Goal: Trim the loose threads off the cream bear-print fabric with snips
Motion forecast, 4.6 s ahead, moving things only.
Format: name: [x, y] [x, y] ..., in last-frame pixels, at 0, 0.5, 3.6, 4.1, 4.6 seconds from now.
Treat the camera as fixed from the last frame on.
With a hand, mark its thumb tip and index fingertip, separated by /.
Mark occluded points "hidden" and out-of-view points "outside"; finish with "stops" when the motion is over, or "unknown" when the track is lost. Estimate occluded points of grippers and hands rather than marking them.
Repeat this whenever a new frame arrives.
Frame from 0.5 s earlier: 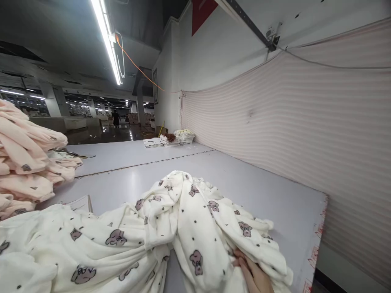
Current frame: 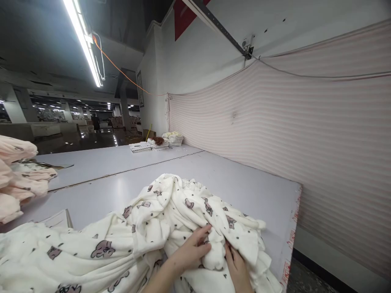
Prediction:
cream bear-print fabric: [174, 236] [177, 231] [167, 259] [167, 260] [168, 256]
left hand: [205, 246]/[209, 229] [177, 197]/[173, 183] outside outside outside
right hand: [222, 247]/[217, 242] [215, 260]/[209, 246] unknown

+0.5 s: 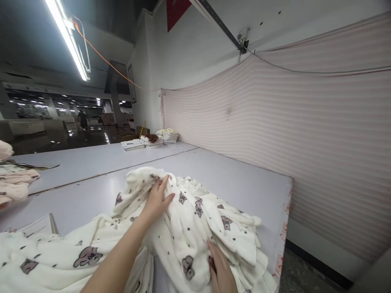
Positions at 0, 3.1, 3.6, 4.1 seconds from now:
cream bear-print fabric: [171, 232] [160, 266] [160, 267] [161, 262]
left hand: [171, 196]/[167, 182] outside outside outside

